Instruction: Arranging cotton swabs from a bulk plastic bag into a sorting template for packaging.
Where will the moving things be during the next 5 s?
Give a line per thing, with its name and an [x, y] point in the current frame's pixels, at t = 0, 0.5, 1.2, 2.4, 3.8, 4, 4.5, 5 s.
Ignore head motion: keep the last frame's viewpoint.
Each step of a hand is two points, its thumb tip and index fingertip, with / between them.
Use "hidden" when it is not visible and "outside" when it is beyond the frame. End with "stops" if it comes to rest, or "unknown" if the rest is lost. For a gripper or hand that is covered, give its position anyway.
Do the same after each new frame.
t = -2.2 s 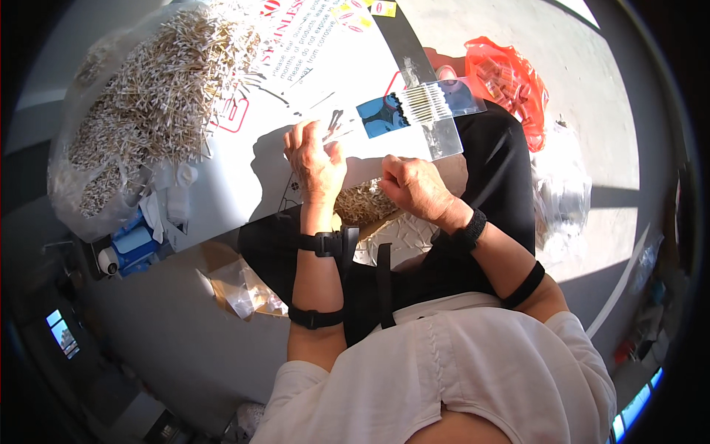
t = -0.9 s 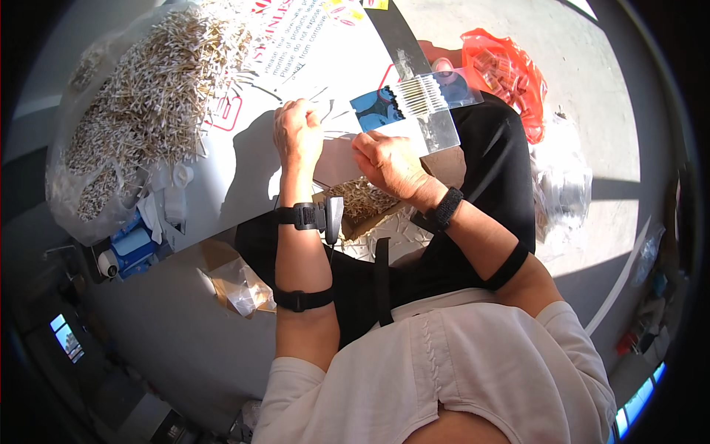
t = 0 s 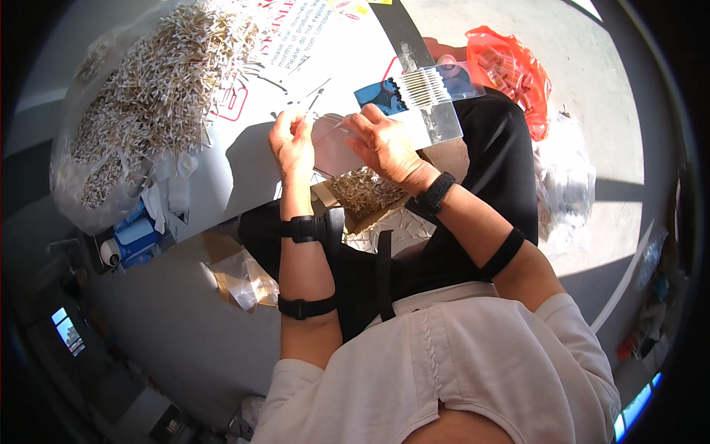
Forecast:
bunch of cotton swabs: [331, 127] [326, 122] [344, 125] [349, 125] [347, 127] [346, 128] [347, 118] [347, 115]
left hand: [308, 115]/[306, 117] [343, 183]/[341, 175] [316, 141]/[320, 117] [316, 116]/[316, 107] [300, 96]/[297, 94] [272, 89]/[265, 94] [323, 108]/[322, 101] [359, 131]/[323, 96]
right hand: [352, 140]/[352, 127] [348, 126]/[348, 121] [359, 135]/[363, 120] [374, 133]/[373, 128] [379, 131]/[381, 127] [378, 132]/[380, 128] [377, 128]/[379, 124] [352, 94]/[348, 75]

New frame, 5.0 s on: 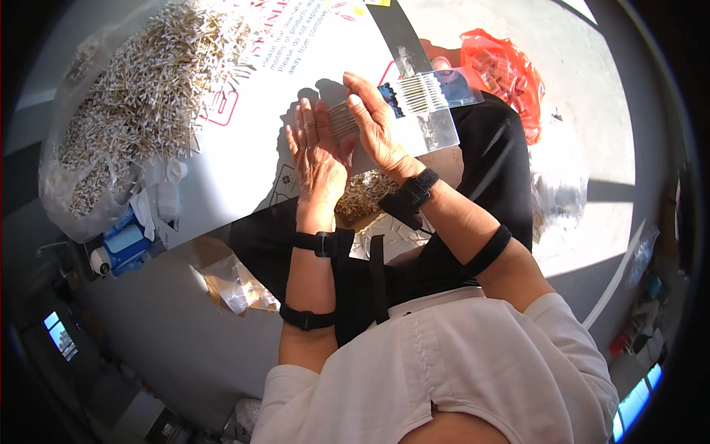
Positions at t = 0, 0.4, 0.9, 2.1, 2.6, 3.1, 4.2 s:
left hand: [353, 136]/[318, 100] [308, 116]/[291, 96] [239, 101]/[231, 98] [296, 100]/[294, 100] [299, 97]/[295, 97] [299, 97]/[295, 84] [334, 123]/[306, 95]
right hand: [348, 99]/[344, 79] [351, 92]/[344, 75] [364, 121]/[366, 123] [363, 125]/[367, 126] [363, 125]/[367, 126] [373, 105]/[367, 90] [376, 99]/[369, 85]

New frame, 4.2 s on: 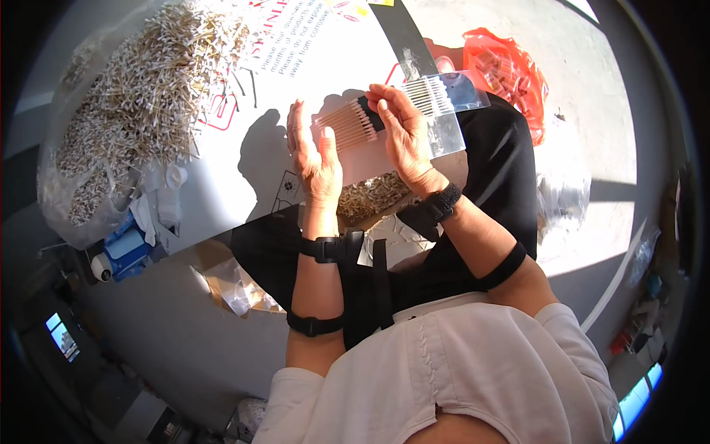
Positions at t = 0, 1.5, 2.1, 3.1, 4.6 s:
right hand: [380, 102]/[372, 87] [379, 131]/[379, 125] [379, 135]/[376, 124] [377, 127]/[372, 111] [373, 137]/[358, 92]

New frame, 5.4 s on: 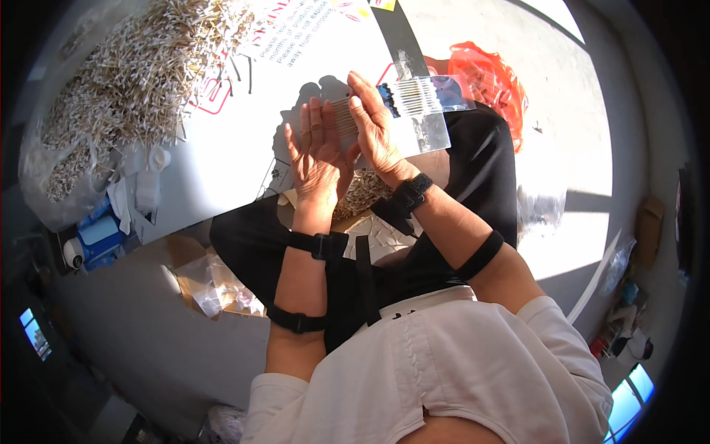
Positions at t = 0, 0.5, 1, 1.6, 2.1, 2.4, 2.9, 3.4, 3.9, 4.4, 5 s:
bunch of cotton swabs: [342, 117] [343, 113] [348, 113] [355, 112] [359, 112] [354, 110] [346, 108] [341, 111] [341, 112] [347, 109] [349, 98]
row of cotton swabs: [415, 97] [408, 96] [403, 97] [406, 101] [403, 100] [399, 101] [398, 101] stops
small clear plastic bag: [443, 94] [420, 94] [413, 96] [431, 98] [424, 97] [419, 95] [414, 98] stops
right hand: [352, 98]/[351, 74] [410, 96]/[422, 63] [403, 105]/[415, 70] [456, 92]/[469, 75] [427, 94]/[436, 66] [427, 89]/[432, 67] [412, 115]/[413, 77] [419, 118]/[407, 81] stops

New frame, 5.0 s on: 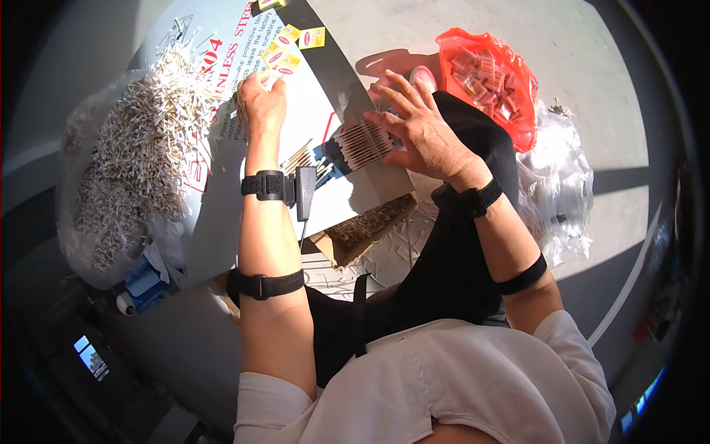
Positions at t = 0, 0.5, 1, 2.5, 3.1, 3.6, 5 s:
row of cotton swabs: [363, 143] [357, 144] [368, 139] [374, 138] [380, 134] [376, 134] [387, 129]
small clear plastic bag: [379, 137] [375, 137] [384, 133] [388, 133] [401, 125] [393, 125] [407, 126]
yellow paper label: [272, 77] [268, 77] [359, 140] [374, 138] [376, 134] [372, 134] hidden
left hand: [286, 82]/[272, 73] [292, 84]/[289, 82] [343, 138]/[344, 140] [392, 165]/[339, 132] unknown
right hand: [393, 155]/[369, 114] [394, 154]/[372, 115] [391, 154]/[367, 116] [390, 151]/[367, 118] [422, 102]/[416, 113] [401, 105]/[392, 120] [354, 161]/[344, 145]

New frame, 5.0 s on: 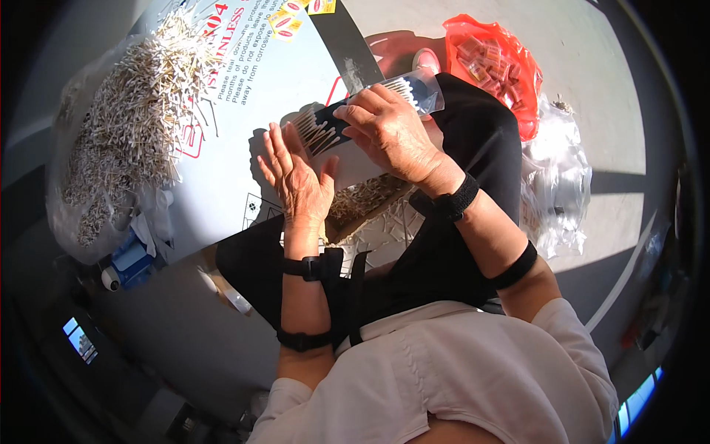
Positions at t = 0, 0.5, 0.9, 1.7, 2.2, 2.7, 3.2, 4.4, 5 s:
bunch of cotton swabs: [315, 131] [314, 127] [313, 126] [322, 128] [338, 121] [341, 120] [342, 119] [345, 119] [355, 113]
row of cotton swabs: [394, 98] [394, 98] [394, 98] [394, 98] [394, 98] [394, 98] [394, 98] [381, 106] [384, 104]
small clear plastic bag: [414, 93] [414, 93] [414, 93] [414, 93] [414, 93] [414, 93] [414, 93] [385, 103] [385, 103]
left hand: [336, 155]/[287, 124] [343, 151]/[290, 123] [335, 141]/[296, 110] [286, 125]/[276, 101] [360, 140]/[319, 101] [369, 140]/[323, 102] [369, 141]/[324, 102] [365, 145]/[327, 104] [380, 136]/[347, 93]
right hand: [353, 129]/[345, 111] [340, 144]/[335, 130] [345, 143]/[338, 129] [338, 101]/[333, 76] [364, 120]/[358, 110] [363, 125]/[358, 116] [367, 116]/[367, 114] [374, 110]/[363, 72] unknown

